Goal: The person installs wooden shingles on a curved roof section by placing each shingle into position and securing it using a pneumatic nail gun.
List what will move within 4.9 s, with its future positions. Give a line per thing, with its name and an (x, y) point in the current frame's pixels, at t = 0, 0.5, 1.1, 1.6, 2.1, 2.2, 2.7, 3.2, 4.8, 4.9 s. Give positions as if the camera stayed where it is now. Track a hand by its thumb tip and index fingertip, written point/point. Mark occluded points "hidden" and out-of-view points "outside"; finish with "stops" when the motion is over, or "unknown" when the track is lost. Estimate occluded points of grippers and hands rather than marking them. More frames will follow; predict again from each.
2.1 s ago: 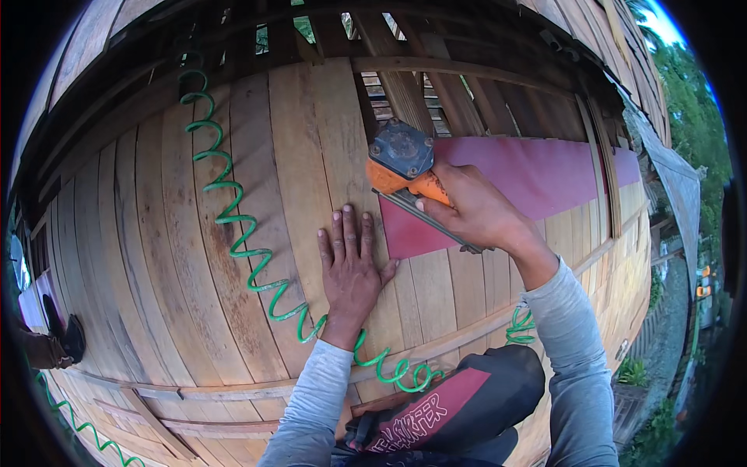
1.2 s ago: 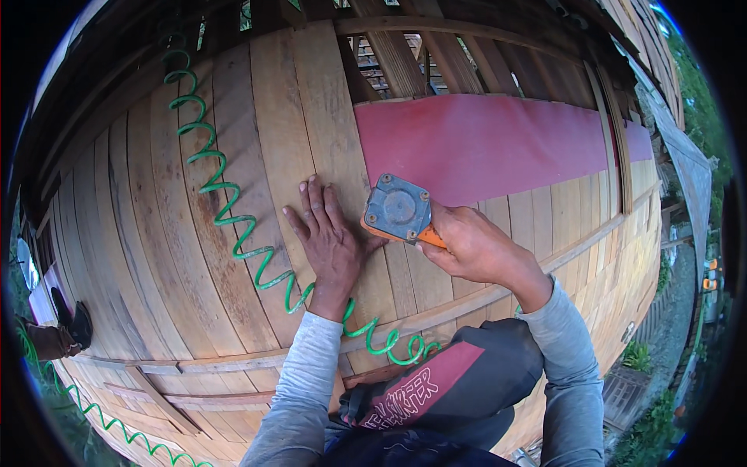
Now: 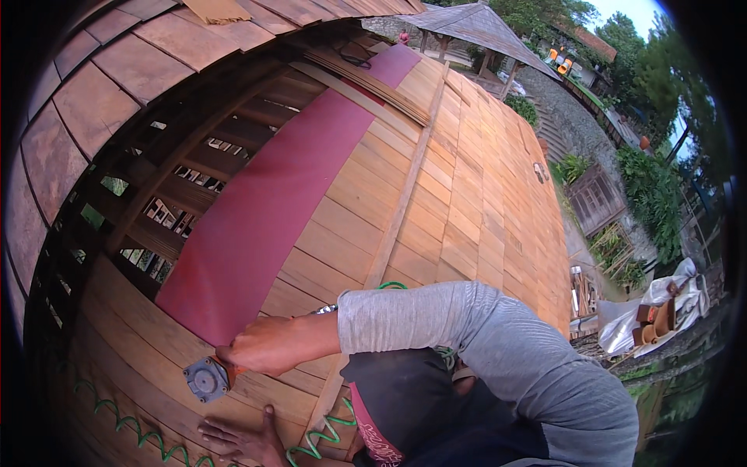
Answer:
orange pneumatic nail gun: (217, 375) (215, 382) (215, 384) (217, 385) (222, 388) (217, 394) (237, 381) (92, 267) (512, 222) (521, 221)
right hand: (254, 363)/(243, 356) (245, 373)/(234, 358) (243, 376)/(233, 363) (241, 374)/(234, 363) (250, 377)/(238, 362) (244, 379)/(233, 366) (266, 370)/(243, 356) (108, 273)/(100, 255) (504, 237)/(506, 231) (516, 234)/(516, 230)

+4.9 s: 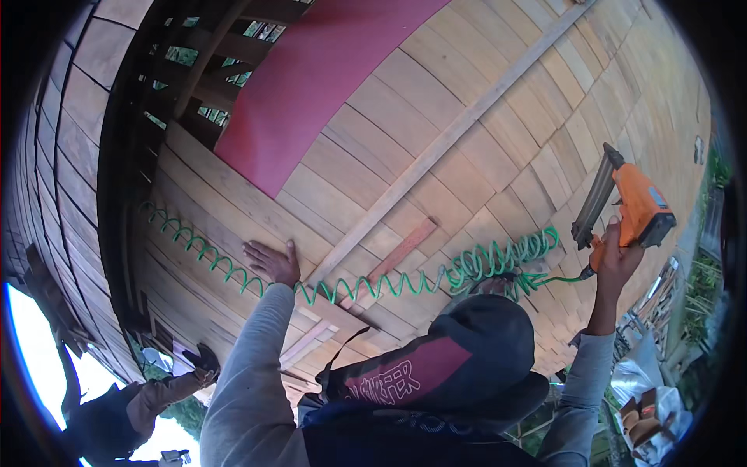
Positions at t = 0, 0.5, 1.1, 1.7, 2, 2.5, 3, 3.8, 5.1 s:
orange pneumatic nail gun: (630, 208) hidden hidden hidden hidden outside (541, 437) (496, 436) (555, 444)
green coiled air hose: (344, 288) (326, 355) (247, 440) (257, 428) stops
left hand: (292, 237)/(250, 239) (357, 332)/(380, 319) (224, 431)/(224, 427) (334, 440)/(333, 416) (348, 450)/(353, 436) (393, 446)/(400, 421) (371, 455)/(379, 429) (395, 458)/(406, 437) (377, 427)/(356, 403)

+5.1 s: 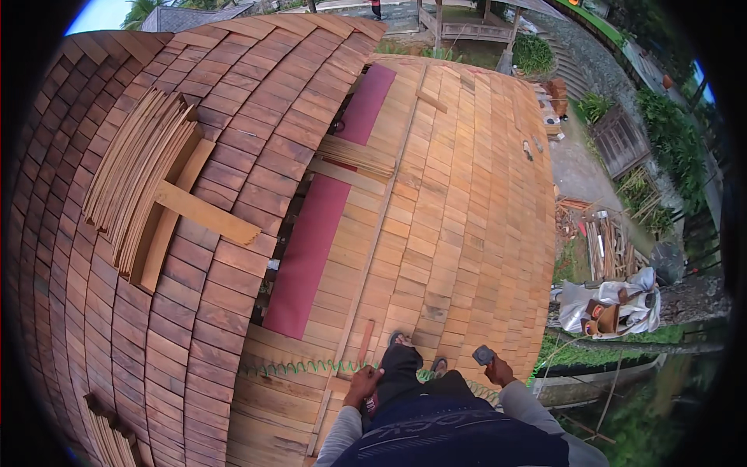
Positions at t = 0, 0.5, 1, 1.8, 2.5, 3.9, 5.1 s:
orange pneumatic nail gun: (486, 357) (480, 314) (463, 299) (460, 249) (452, 269) (452, 283) hidden
long wooden shingle with dark marks: hidden hidden hidden hidden hidden (358, 150) (289, 310)
left hand: (384, 370)/(376, 375) (372, 368)/(369, 363) (386, 345)/(384, 352) (404, 281)/(390, 291) (381, 238)/(381, 243) (385, 174)/(387, 155) (322, 318)/(306, 312)
right hand: (487, 365)/(491, 350) (474, 333)/(486, 316) (461, 317)/(471, 300) (464, 250)/(454, 234) (454, 278)/(458, 256) (452, 288)/(456, 276) (421, 238)/(425, 235)

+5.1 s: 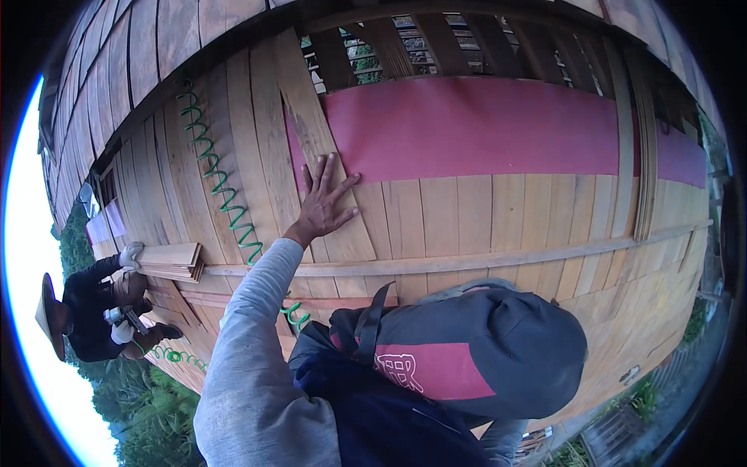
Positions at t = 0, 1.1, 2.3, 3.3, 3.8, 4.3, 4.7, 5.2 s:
orange pneumatic nail gun: hidden (560, 296) (565, 199) hidden hidden (330, 180) (324, 212) (311, 204)
long wooden shingle with dark marks: (321, 146) (301, 157) (300, 124) (291, 129) stops
left hand: (358, 212)/(355, 175) (331, 190)/(308, 156) (331, 192)/(314, 159) (336, 199)/(322, 165) (341, 198)/(319, 160) (294, 184)/(302, 162) (297, 185)/(309, 162) unknown
right hand: (557, 330)/(560, 329) (565, 258)/(568, 258) (555, 223)/(567, 201) (298, 51)/(305, 32) (293, 64)/(302, 49) (349, 168)/(328, 157) (332, 206)/(315, 200) (320, 198)/(306, 189)

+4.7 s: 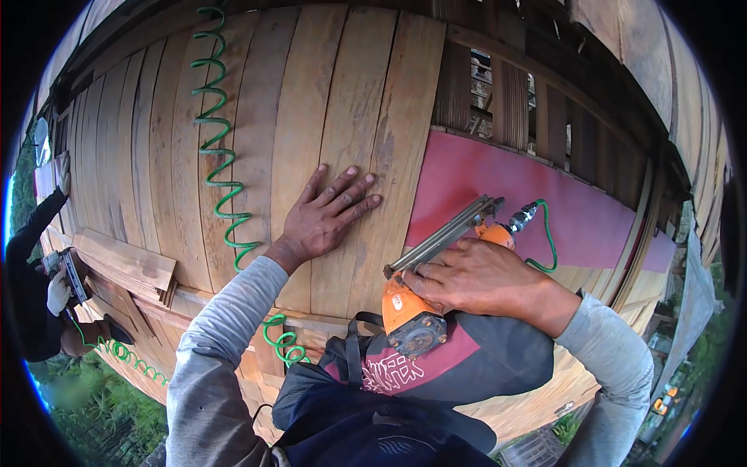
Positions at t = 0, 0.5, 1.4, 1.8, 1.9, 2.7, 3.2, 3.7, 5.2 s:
orange pneumatic nail gun: (426, 292) (403, 273) (436, 244) (567, 367) (547, 397) (498, 391) (493, 394) (495, 394) (494, 379)
long pale wooden shingle: hidden hidden hidden hidden hidden (643, 267) (641, 258) (643, 263) (610, 262)
long tan wooden shingle: hidden hidden hidden hidden hidden hidden hidden (639, 262) (616, 248)
right hand: (439, 288)/(413, 271) (418, 269)/(396, 248) (455, 243)/(451, 229) (564, 374)/(580, 362) (543, 403)/(558, 394) (492, 398)/(503, 391) (487, 401)/(498, 393) (490, 399)/(500, 393) (490, 388)/(500, 383)

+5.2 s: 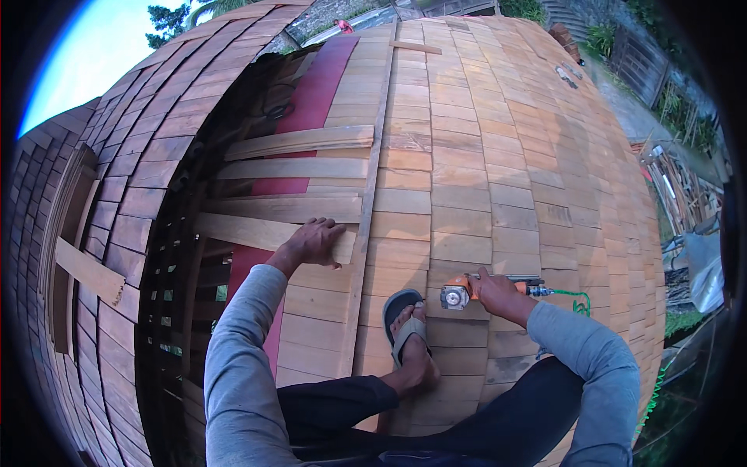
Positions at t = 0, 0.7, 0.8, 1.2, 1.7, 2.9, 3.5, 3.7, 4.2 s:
orange pneumatic nail gun: (467, 292) (492, 274) (491, 274) (544, 253) (554, 233) (555, 236) (544, 228) (550, 227) (438, 210)
long pale wooden shingle: (271, 235) (234, 375) (238, 380) (254, 376) (246, 412) (267, 405) (267, 399) (267, 400) (262, 401)
left hand: (334, 267)/(343, 227) (298, 399)/(289, 375) (298, 398)/(284, 373) (300, 391)/(281, 375) (307, 433)/(282, 416) (297, 397)/(262, 390) (291, 390)/(259, 383) (291, 392)/(260, 384) (289, 397)/(262, 390)
right hand: (481, 293)/(475, 279) (499, 283)/(488, 269) (504, 282)/(492, 268) (540, 268)/(535, 255) (552, 241)/(553, 229) (550, 244)/(551, 236) (541, 238)/(541, 228) (547, 237)/(547, 227) (454, 237)/(451, 217)

